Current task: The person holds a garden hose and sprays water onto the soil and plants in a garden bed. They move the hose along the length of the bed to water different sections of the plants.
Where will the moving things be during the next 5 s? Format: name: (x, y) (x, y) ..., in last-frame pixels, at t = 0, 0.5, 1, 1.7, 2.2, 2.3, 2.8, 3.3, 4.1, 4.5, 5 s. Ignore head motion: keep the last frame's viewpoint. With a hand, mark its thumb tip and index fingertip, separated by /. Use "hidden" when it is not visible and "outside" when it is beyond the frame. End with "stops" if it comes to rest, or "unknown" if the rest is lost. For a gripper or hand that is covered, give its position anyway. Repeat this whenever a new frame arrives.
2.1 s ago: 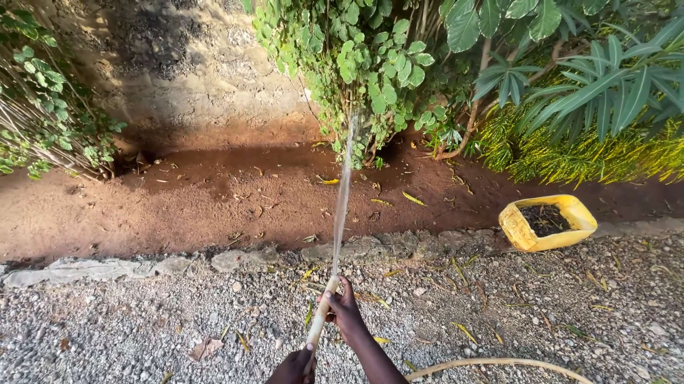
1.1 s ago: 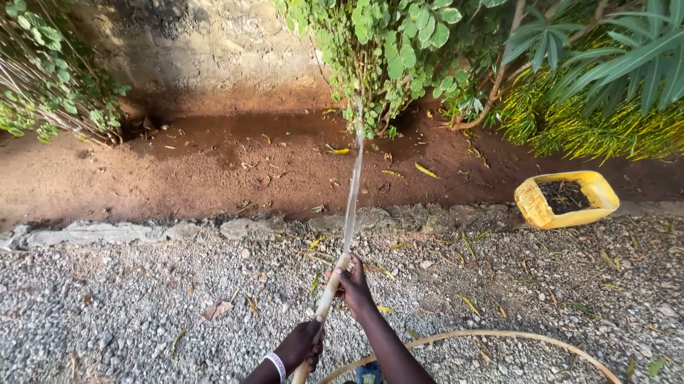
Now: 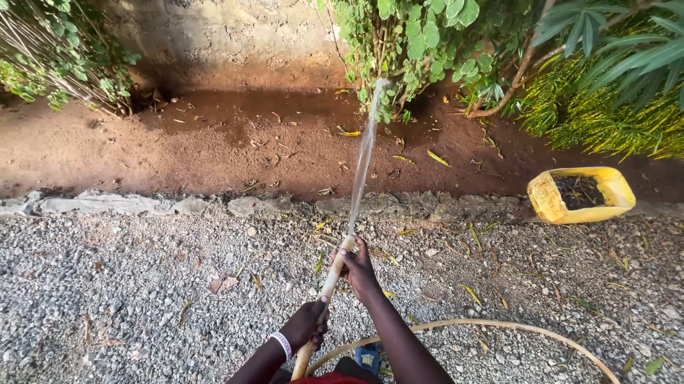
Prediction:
beige garden hose: (328, 286) (329, 287) (331, 286) (329, 286) (331, 286) (332, 286) (334, 286) (341, 285) (338, 286) (328, 291) (306, 291)
left hand: (327, 296)/(326, 320) (326, 297)/(325, 322) (328, 297)/(327, 321) (327, 296)/(325, 320) (328, 296)/(327, 319) (328, 295)/(327, 319) (333, 296)/(330, 318) (338, 296)/(334, 318) (335, 297)/(332, 321) (325, 302)/(323, 326) (304, 301)/(307, 324)
right hand: (342, 252)/(352, 236) (342, 254)/(351, 238) (344, 254)/(353, 237) (343, 252)/(352, 235) (345, 252)/(355, 236) (346, 252)/(355, 236) (351, 253)/(360, 238) (359, 254)/(368, 240) (358, 251)/(359, 246) (342, 256)/(344, 250) (317, 251)/(316, 246)

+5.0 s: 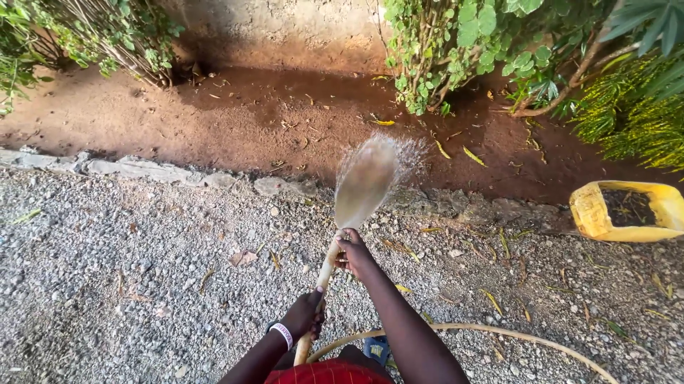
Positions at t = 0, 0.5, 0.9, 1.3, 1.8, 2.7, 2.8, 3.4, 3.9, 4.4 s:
right hand: (338, 239)/(338, 234) (339, 244)/(339, 239) (339, 244)/(340, 239) (340, 244)/(341, 239) (343, 241)/(343, 238) (353, 243)/(354, 236) (353, 243)/(354, 236) (354, 243)/(355, 237) (354, 243)/(355, 236) (351, 238)/(354, 230)

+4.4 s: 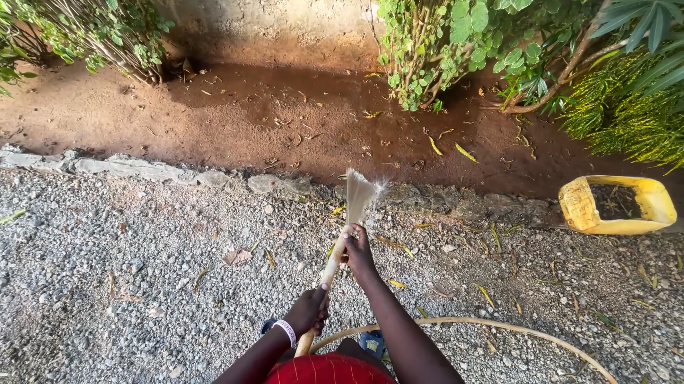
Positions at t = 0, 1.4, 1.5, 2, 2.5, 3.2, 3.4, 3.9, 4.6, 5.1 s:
beige garden hose: (329, 272) (362, 269) (366, 271) (367, 257) (364, 254) (367, 252) (367, 252) (373, 253) (372, 256) (364, 258)
left hand: (327, 284)/(326, 308) (311, 270)/(314, 278) (310, 286)/(313, 294) (364, 283)/(367, 279) (360, 267)/(369, 273) (364, 273)/(368, 292) (365, 273)/(369, 293) (367, 274)/(370, 297) (367, 278)/(367, 302) (359, 279)/(361, 302)
right hand: (346, 233)/(349, 226) (371, 238)/(358, 253) (376, 238)/(362, 251) (373, 239)/(360, 252) (371, 233)/(355, 244) (372, 236)/(358, 249) (373, 236)/(359, 250) (380, 238)/(365, 251) (380, 243)/(364, 256) (373, 241)/(357, 255)

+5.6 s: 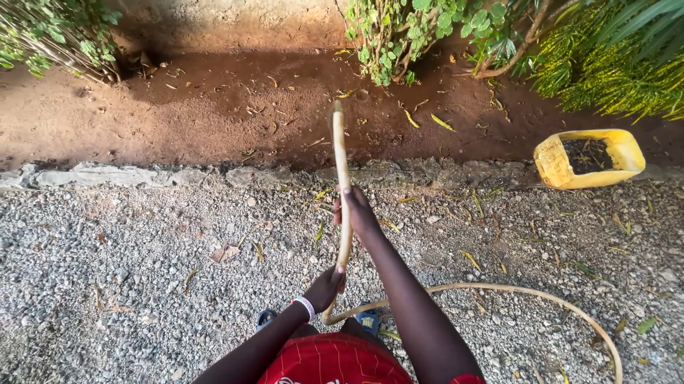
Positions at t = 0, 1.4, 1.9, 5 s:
beige garden hose: (345, 240) (375, 271) (368, 268) (354, 275)
left hand: (342, 266)/(346, 288) (342, 338)/(341, 340) (328, 331)/(328, 333) unknown
right hand: (345, 188)/(337, 190) (373, 192)/(372, 189) (384, 196)/(383, 190) (350, 207)/(359, 187)

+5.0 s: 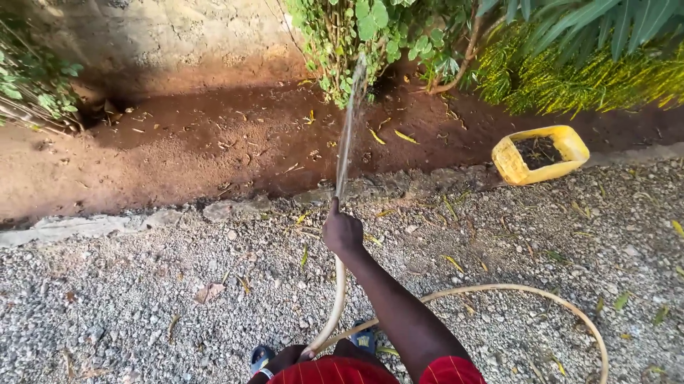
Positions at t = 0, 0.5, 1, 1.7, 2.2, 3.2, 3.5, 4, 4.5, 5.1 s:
beige garden hose: (340, 290) (339, 285) (319, 279) (224, 277) (226, 239) (204, 209) (137, 197) (32, 210) (33, 222) outside
right hand: (328, 224)/(334, 204) (324, 216)/(329, 204) (306, 207)/(314, 193) (221, 207)/(239, 186) (215, 164)/(224, 148) (218, 147)/(235, 144) (148, 137)/(168, 132) (66, 149)/(93, 147) (67, 160)/(86, 162) outside

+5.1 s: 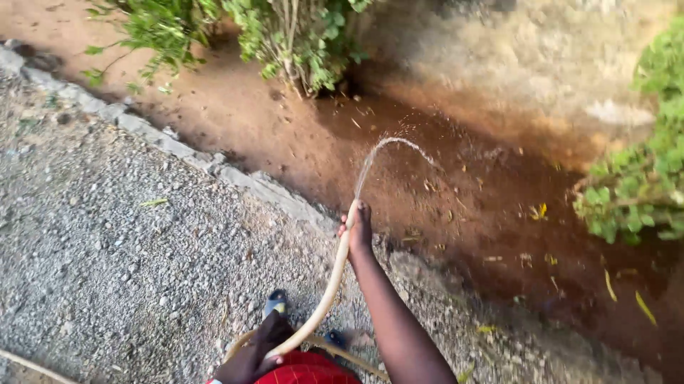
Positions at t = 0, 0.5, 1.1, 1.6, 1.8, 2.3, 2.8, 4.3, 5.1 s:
beige garden hose: (333, 284) (255, 244) (185, 166) (183, 135) (182, 118) (180, 116) (106, 75) (105, 124) (75, 116)
left hand: (284, 356)/(284, 337) (213, 309)/(220, 312) (136, 224)/(137, 238) (122, 181)/(132, 193) (131, 166)/(127, 182) (122, 152)/(126, 169) (54, 110)/(59, 127) (40, 164)/(61, 172) (20, 149)/(35, 165)
right hand: (357, 202)/(353, 203) (263, 154)/(261, 155) (209, 75)/(212, 76) (215, 75)/(216, 76) (209, 53)/(211, 57) (213, 60)/(214, 67) (146, 17)/(152, 20) (142, 73)/(148, 72) (113, 64)/(127, 64)

